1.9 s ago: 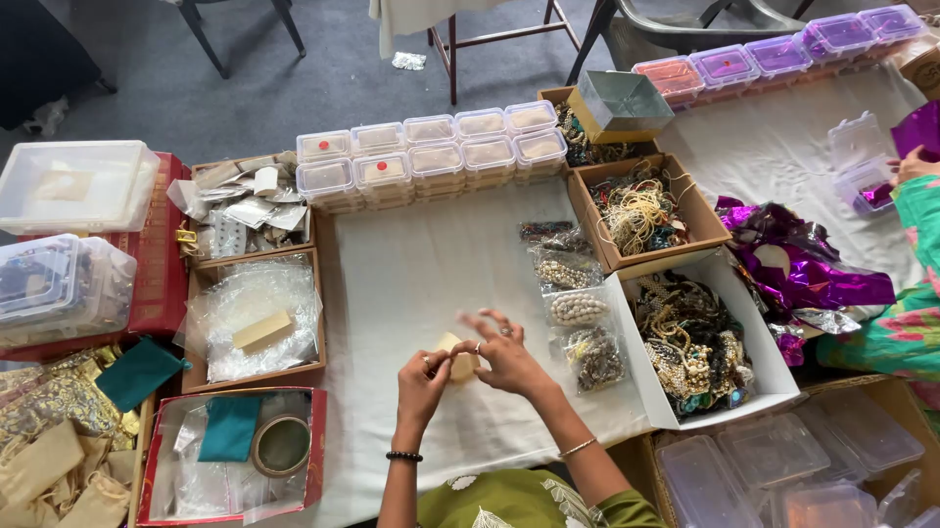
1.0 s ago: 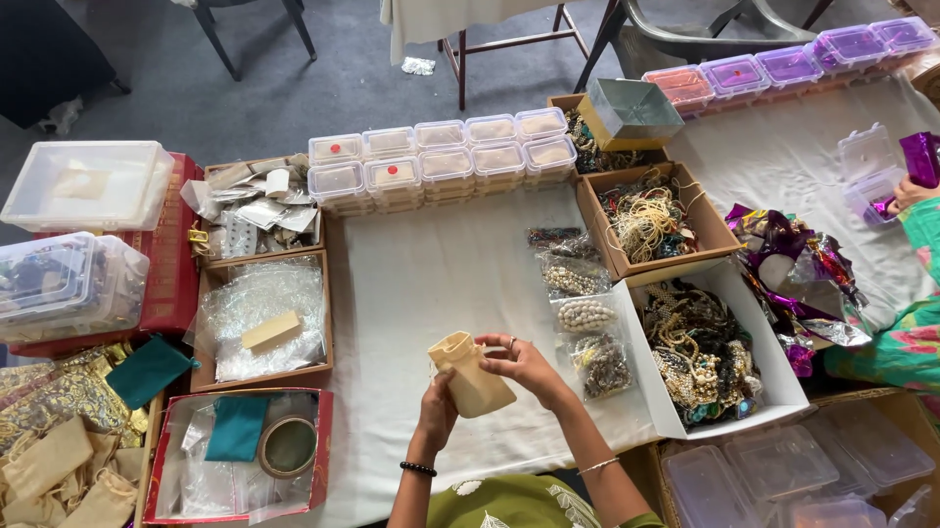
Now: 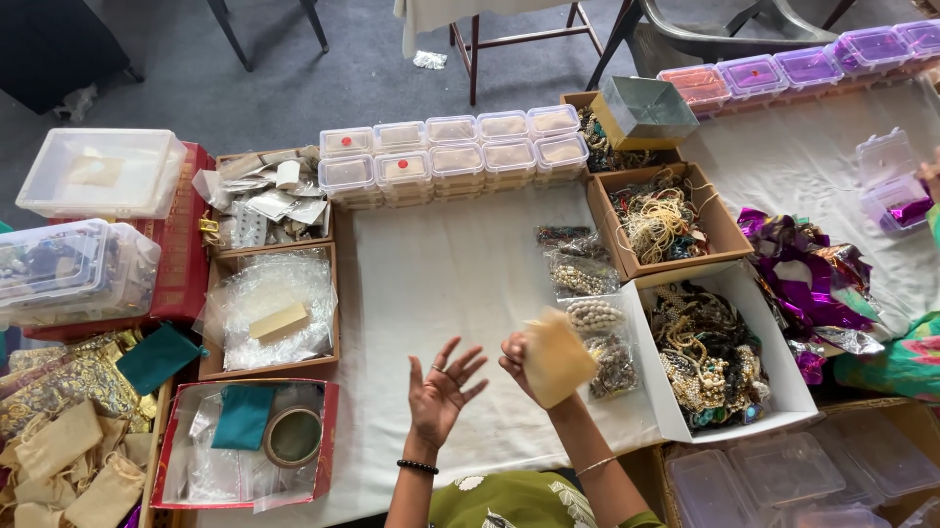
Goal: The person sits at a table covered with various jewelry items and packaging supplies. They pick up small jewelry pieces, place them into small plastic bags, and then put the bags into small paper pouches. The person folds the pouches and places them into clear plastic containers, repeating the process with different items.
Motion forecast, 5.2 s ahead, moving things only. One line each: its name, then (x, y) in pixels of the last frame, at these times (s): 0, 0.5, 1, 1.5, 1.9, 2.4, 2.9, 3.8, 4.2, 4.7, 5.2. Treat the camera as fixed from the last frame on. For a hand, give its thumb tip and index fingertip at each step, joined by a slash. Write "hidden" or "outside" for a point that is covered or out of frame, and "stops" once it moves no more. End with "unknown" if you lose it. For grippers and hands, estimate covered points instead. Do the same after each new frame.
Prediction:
beige drawstring pouch: (557, 359) (488, 404) (581, 337) (479, 380) (439, 315) (434, 314) (448, 326) (453, 339) (457, 338) (453, 335) (450, 333)
left hand: (409, 355)/(459, 337) (478, 376)/(489, 389) (419, 360)/(459, 352) (444, 366)/(467, 364) (424, 358)/(425, 351) (441, 352)/(443, 337) (458, 359)/(461, 359) (480, 403)/(480, 370) (484, 405)/(484, 381) (419, 361)/(422, 353) (449, 365)/(449, 366)
right hand: (537, 340)/(524, 343) (485, 368)/(484, 356) (578, 318)/(571, 317) (502, 349)/(507, 343) (484, 395)/(481, 390) (492, 383)/(493, 378) (490, 367)/(492, 342) (476, 354)/(473, 353) (471, 353)/(466, 352) (474, 368)/(458, 356) (471, 370)/(460, 355)

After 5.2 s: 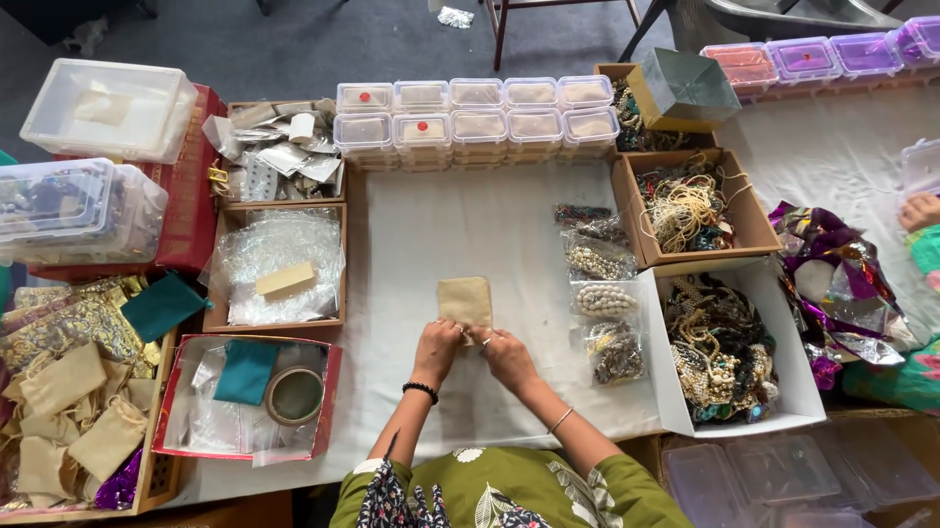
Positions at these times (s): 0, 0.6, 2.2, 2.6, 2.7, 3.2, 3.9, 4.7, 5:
beige drawstring pouch: (464, 307) (464, 302) (475, 326) (477, 321) (482, 325) (517, 299) (511, 315) (492, 320) (489, 323)
small clear plastic container with lid: hidden hidden hidden hidden hidden hidden (271, 378) (502, 333) (498, 335)
left hand: (460, 338)/(460, 339) (461, 322)/(459, 308) unknown
right hand: (483, 345)/(473, 329) (484, 315)/(479, 299) (497, 320)/(482, 297) (493, 319)/(488, 312) (494, 318)/(491, 313) (527, 307)/(524, 300) (527, 330)/(525, 321) (517, 321)/(508, 316) (525, 327)/(504, 323)

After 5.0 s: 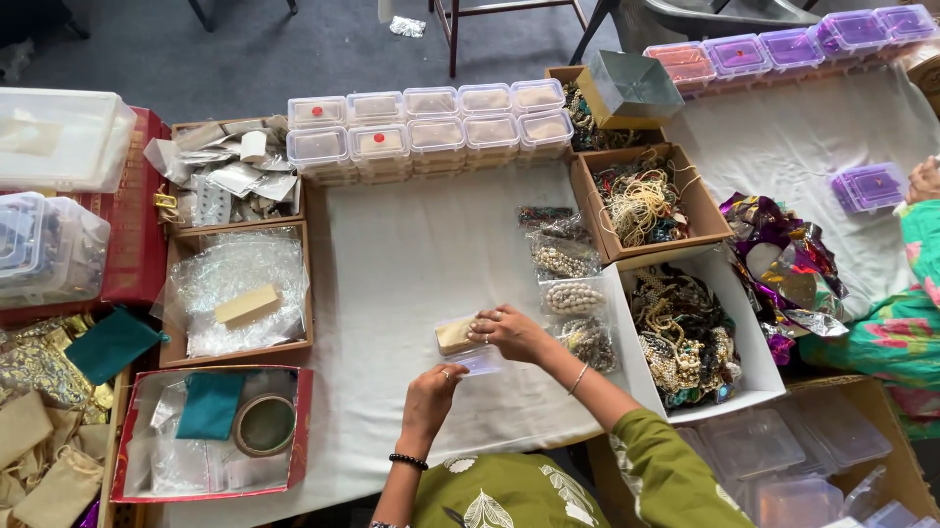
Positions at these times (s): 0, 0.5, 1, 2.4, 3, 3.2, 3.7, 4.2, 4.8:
beige drawstring pouch: (457, 336) (457, 343) (458, 338) (464, 333) (465, 332) (465, 333) (465, 335) (395, 236) (348, 211)
small clear plastic container with lid: (466, 348) (458, 338) (458, 338) (464, 333) (465, 332) (465, 333) (465, 335) (395, 236) (348, 211)
left hand: (458, 374)/(462, 366) (442, 335)/(433, 322) (438, 339)/(433, 319) (439, 326)/(441, 316) (440, 324)/(440, 317) (439, 324)/(437, 321) (439, 356)/(431, 334) (442, 356)/(434, 334) (449, 360)/(438, 336)
right hand: (493, 336)/(472, 334) (477, 338)/(474, 307) (477, 335)/(470, 313) (485, 324)/(477, 306) (487, 324)/(473, 309) (488, 326)/(473, 310) (492, 327)/(476, 311) (402, 262)/(404, 262) (367, 224)/(378, 219)

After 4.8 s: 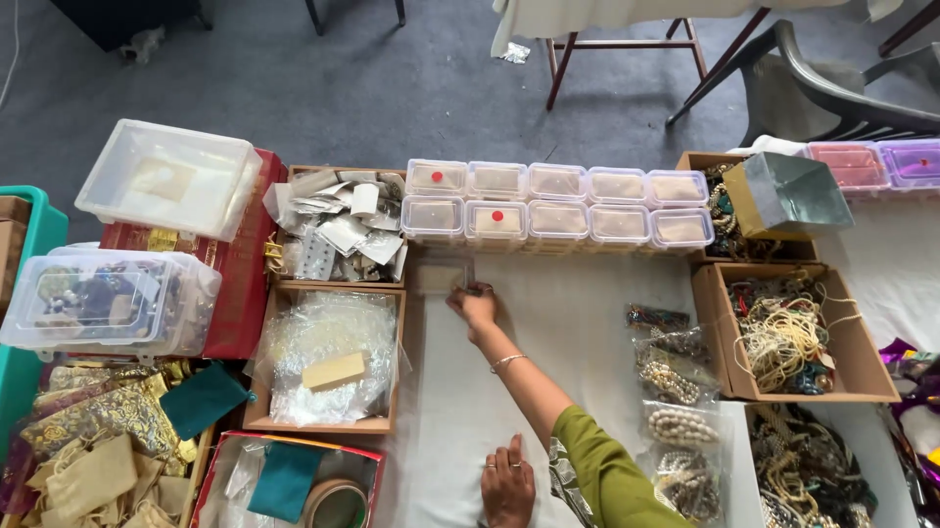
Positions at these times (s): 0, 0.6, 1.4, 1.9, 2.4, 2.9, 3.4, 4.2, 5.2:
tangled bunch of cream necklaces: (781, 334) (781, 334) (781, 334) (783, 319) (813, 320) (794, 332) stops
thin dark beaded necklace: hidden hidden hidden hidden hidden hidden (815, 271) (580, 425) (531, 457)
left hand: (521, 463)/(514, 435) (513, 458)/(508, 432) (522, 458)/(519, 435) (521, 460)/(517, 436) (516, 457)/(514, 434) (517, 456)/(513, 432) (516, 453)/(512, 431) (528, 413)/(542, 409) (507, 430)/(513, 416)
right hand: (456, 289)/(467, 284) (543, 384)/(539, 372) (809, 443)/(822, 431) (773, 350)/(778, 301) (804, 334)/(845, 326) (768, 297)/(760, 278) (837, 271)/(835, 266) (626, 419)/(620, 409) (558, 480)/(557, 464)

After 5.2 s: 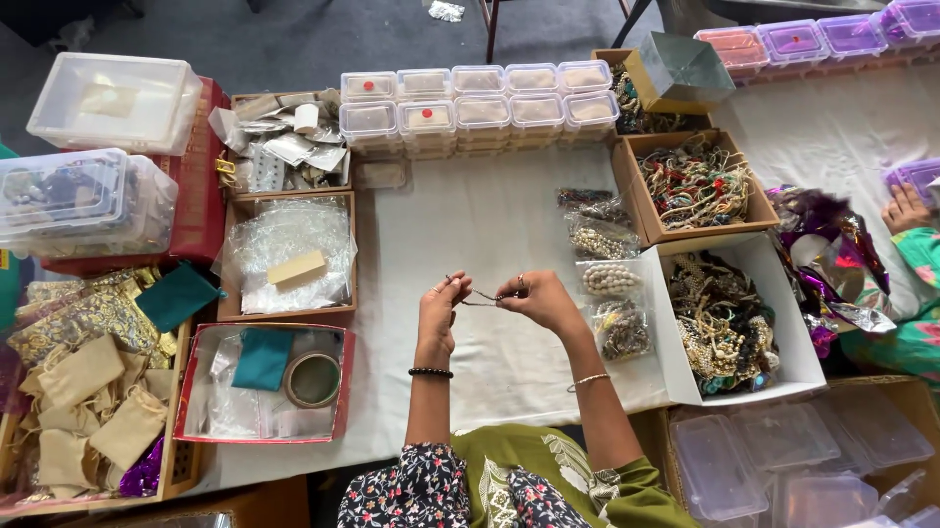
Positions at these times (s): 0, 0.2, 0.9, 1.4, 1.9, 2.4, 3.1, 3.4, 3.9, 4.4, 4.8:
thin dark beaded necklace: (479, 296) (485, 301) (493, 297) (486, 286) (490, 300) (490, 298) (485, 303) (501, 300) (501, 301) (484, 310) (455, 303)
small clear plastic bag: hidden hidden hidden hidden hidden hidden hidden (234, 407) (244, 414) (305, 406) (427, 329)
left hand: (457, 280)/(463, 273) (458, 281)/(475, 281) (462, 278)/(492, 289) (460, 272)/(480, 268) (497, 307)/(497, 308) (482, 303)/(468, 287) (280, 405)/(256, 404) (275, 413)/(271, 406) (279, 413)/(262, 409) (297, 404)/(292, 401) (421, 318)/(415, 322)
right hand: (500, 303)/(500, 293) (496, 305)/(495, 295) (506, 284)/(503, 280) (500, 298)/(498, 290) (503, 302)/(487, 273) (492, 302)/(491, 288) (487, 297)/(482, 289) (500, 294)/(495, 288) (500, 295)/(495, 289) (483, 305)/(476, 302) (444, 322)/(441, 314)

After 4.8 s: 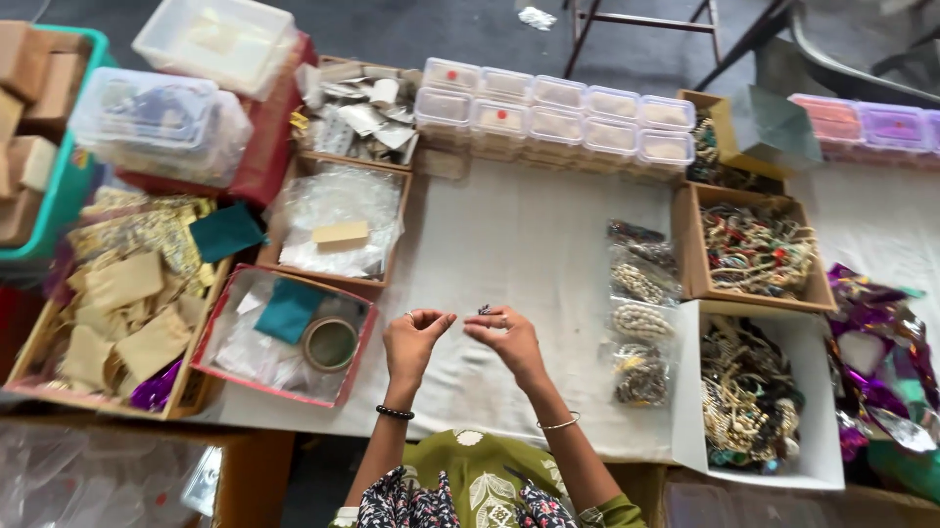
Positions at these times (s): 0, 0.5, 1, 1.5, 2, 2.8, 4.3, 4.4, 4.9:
thin dark beaded necklace: (485, 311) (491, 311) (497, 313) (505, 308) (500, 309) (533, 302) (510, 314) stops
small clear plastic bag: (451, 329) (471, 334) (475, 333) (478, 327) (480, 328) (494, 321) (505, 321) stops
left hand: (448, 316)/(441, 319) (474, 320)/(472, 321) (467, 322)/(462, 322) (469, 322)/(465, 322) (485, 335)/(483, 325) (507, 339)/(501, 300) (516, 327)/(504, 285) stops
right hand: (470, 327)/(468, 318) (470, 335)/(478, 322) (484, 323)/(487, 326) (486, 323)/(494, 323) (477, 318)/(489, 319) (526, 307)/(523, 275) (523, 309)/(521, 292) (521, 308)/(519, 296) (515, 317)/(511, 305)

